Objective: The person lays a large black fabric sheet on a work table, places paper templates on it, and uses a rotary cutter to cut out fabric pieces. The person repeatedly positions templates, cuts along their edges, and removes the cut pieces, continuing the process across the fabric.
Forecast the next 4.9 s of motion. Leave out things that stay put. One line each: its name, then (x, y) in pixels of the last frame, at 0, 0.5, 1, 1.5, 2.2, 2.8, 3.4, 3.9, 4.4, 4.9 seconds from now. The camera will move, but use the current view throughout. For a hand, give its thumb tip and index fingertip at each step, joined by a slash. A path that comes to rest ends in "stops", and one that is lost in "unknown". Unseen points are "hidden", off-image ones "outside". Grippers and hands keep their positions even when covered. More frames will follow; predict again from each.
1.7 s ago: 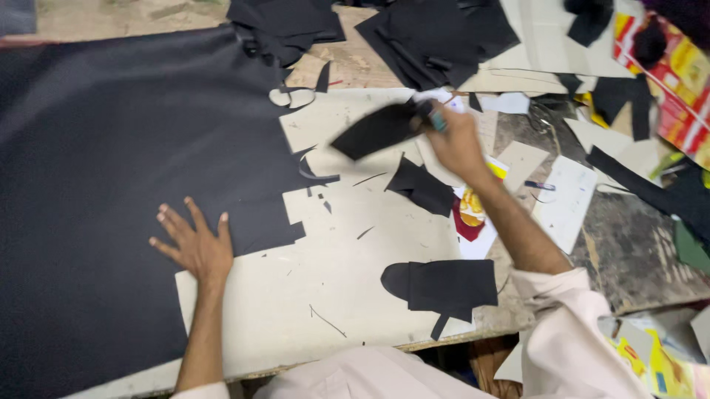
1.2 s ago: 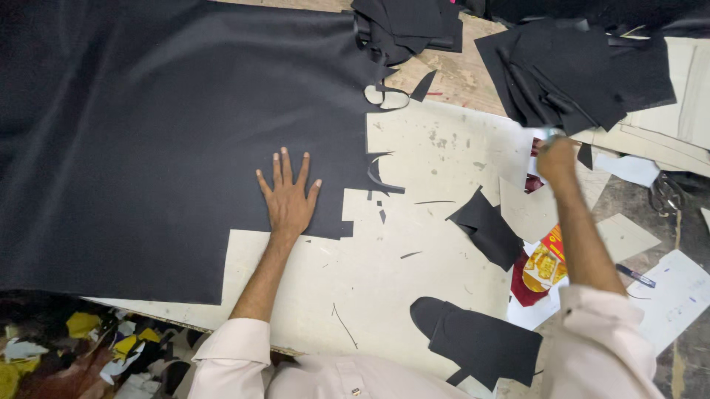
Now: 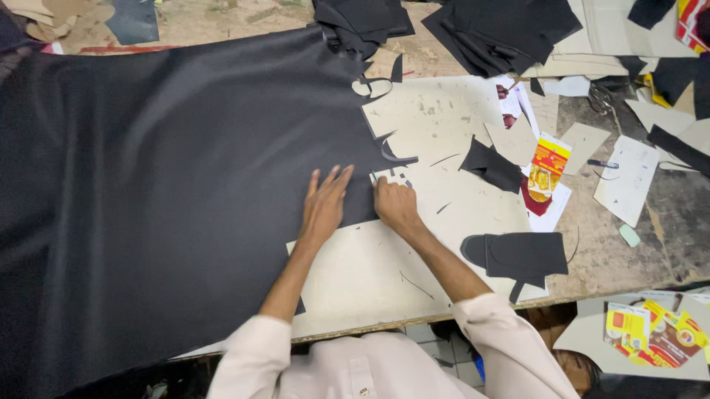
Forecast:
teal-handled cutter: hidden hidden (401, 263) (321, 161) (317, 159) (437, 141) (279, 181) (302, 209) (325, 237) (323, 180)
left hand: (340, 192)/(347, 169) (362, 160)/(359, 135) (361, 164)/(361, 143) (278, 191)/(265, 146) (280, 189)/(255, 133) (278, 187)/(257, 136) (257, 182)/(293, 161) (266, 185)/(296, 170) (261, 179)/(289, 167) (285, 209)/(272, 177)
right hand: (375, 182)/(383, 189) (372, 169)/(374, 162) (409, 276)/(413, 271) (295, 166)/(286, 161) (283, 172)/(273, 165) (410, 149)/(396, 140) (276, 184)/(288, 188) (284, 186)/(289, 188) (327, 236)/(327, 234) (292, 196)/(279, 192)

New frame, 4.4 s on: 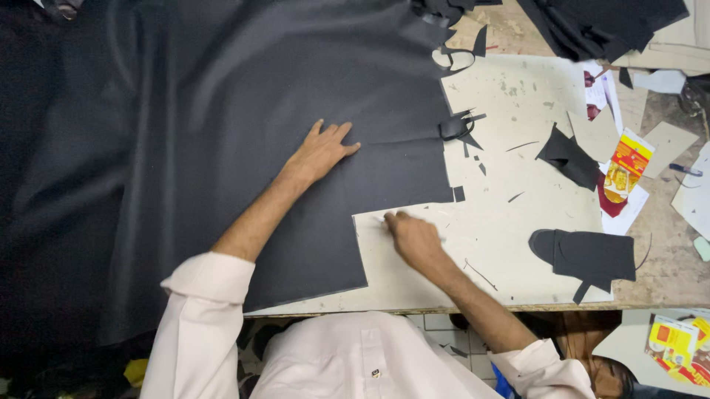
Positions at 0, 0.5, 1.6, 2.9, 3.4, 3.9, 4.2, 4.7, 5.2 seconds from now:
teal-handled cutter: (388, 222) (398, 165) (428, 140) (438, 182) (444, 193) (521, 215) (541, 80) outside outside
stacked black fabric strips: hidden hidden (405, 154) (400, 198) (413, 205) (520, 219) (520, 103) outside outside
left hand: (329, 154)/(359, 144) (351, 188)/(342, 153) (351, 187)/(333, 137) (414, 144)/(417, 135) (442, 152)/(451, 132) (448, 149)/(449, 123) (463, 163)/(461, 126) (440, 151)/(455, 135) (440, 150)/(456, 134)
right hand: (391, 222)/(390, 219) (362, 176)/(350, 170) (419, 143)/(426, 142) (427, 187)/(450, 185) (436, 198)/(440, 193) (540, 218)/(528, 196) (563, 79)/(568, 53) outside outside

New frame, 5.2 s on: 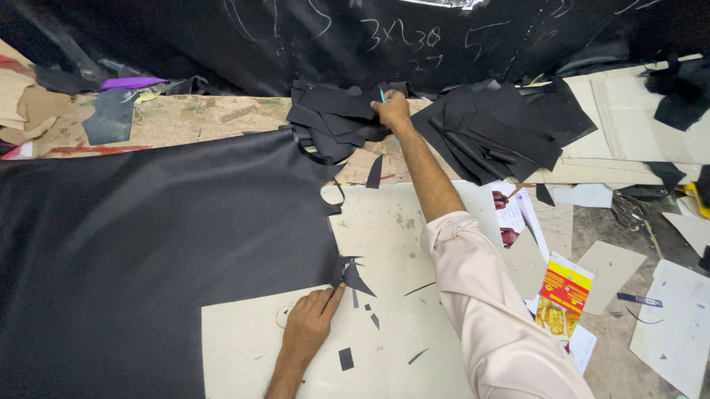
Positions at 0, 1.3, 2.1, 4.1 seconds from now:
large black fabric sheet: (128, 249) (128, 249) (128, 249) (66, 340)
teal-handled cutter: (383, 95) (485, 358) stops
stacked black fabric strips: (338, 103) (337, 123) stops
left hand: (326, 303)/(338, 285) (330, 307)/(342, 292) (336, 315)/(334, 297) outside
right hand: (372, 105)/(382, 103) outside (526, 165)/(524, 142) (346, 251)/(358, 251)

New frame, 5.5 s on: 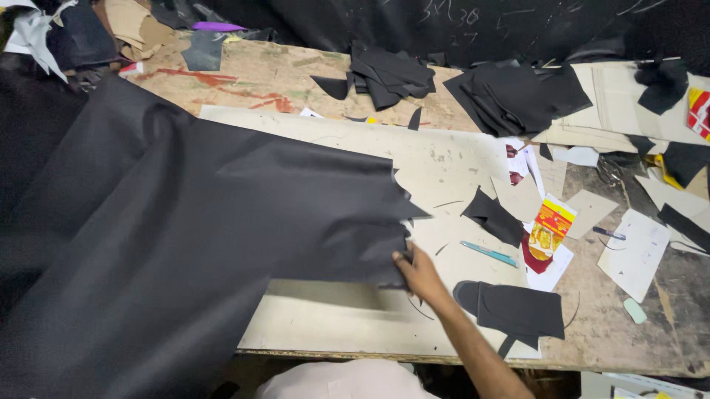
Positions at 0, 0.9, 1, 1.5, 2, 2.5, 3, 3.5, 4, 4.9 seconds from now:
large black fabric sheet: (166, 233) (278, 189) stops
Mousline carton template with grey back: (590, 215) (590, 215) (590, 215) (590, 215) (590, 215) (590, 215) (590, 215) (590, 215) (594, 215) (451, 217)
right hand: (395, 254)/(395, 250) (401, 260)/(417, 241) (396, 248)/(414, 231) (395, 240)/(401, 233) (466, 295)/(476, 273) (407, 226)/(424, 208) (543, 252)/(576, 261) (551, 249)/(554, 241) (569, 230)/(603, 249) (476, 228)/(487, 222)

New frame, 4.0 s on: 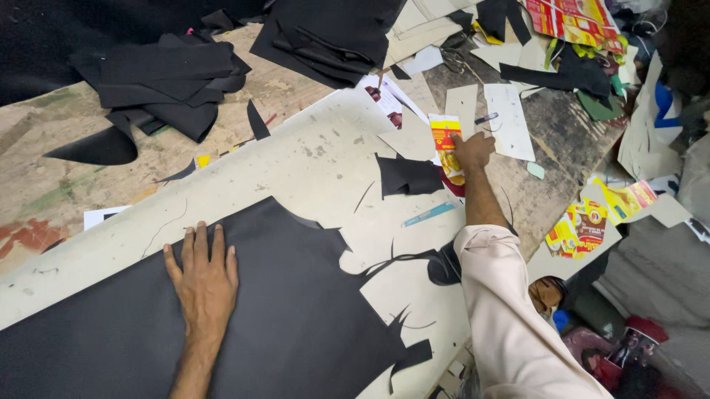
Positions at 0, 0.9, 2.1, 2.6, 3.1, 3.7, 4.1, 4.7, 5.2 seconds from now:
large black fabric sheet: (155, 327) (155, 327) outside (87, 382) (84, 377) outside stops
Mousline carton template with grey back: (461, 109) (362, 220) (329, 383) (329, 383) (329, 383) (319, 392) (318, 382) (328, 380) (328, 377)
left hand: (232, 252)/(216, 229) (281, 292)/(265, 266) (237, 239)/(219, 220) (219, 227)/(210, 219) (219, 223)/(213, 209) (273, 299)/(264, 268) outside outside/(299, 394) outside/(304, 398)
right hand: (449, 134)/(481, 134) (397, 218)/(401, 203) (412, 353)/(413, 341) (417, 352)/(418, 348) (417, 358)/(417, 349) outside/(332, 370) outside/(337, 375) (376, 385)/(367, 371) (375, 382)/(371, 368)

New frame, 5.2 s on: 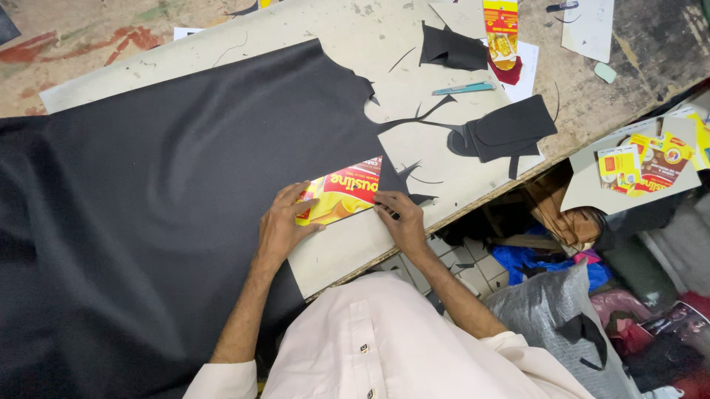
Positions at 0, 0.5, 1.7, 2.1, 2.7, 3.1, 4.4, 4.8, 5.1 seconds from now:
teal-handled cutter: (463, 89) (463, 89) (463, 89) (440, 99) (367, 127) (309, 149) (407, 153) (406, 168) (380, 174)
Mousline carton template with grey back: (339, 193) (340, 192) (344, 197) (348, 195) (327, 197) (331, 195) (330, 199) (331, 198) (327, 203)
left hand: (323, 231)/(318, 201) (323, 228)/(318, 200) (315, 220)/(335, 193) (317, 224)/(336, 196) (339, 221)/(342, 194) (341, 222)/(343, 189) (335, 237)/(344, 198) (318, 213)/(349, 182) (321, 216)/(360, 170)
right hand: (377, 209)/(376, 197) (376, 208)/(376, 196) (451, 181)/(435, 174) (454, 106)/(449, 96) (349, 185)/(336, 177) (294, 194)/(282, 193) (373, 173)/(358, 164) (405, 171)/(405, 164) (375, 177)/(379, 169)

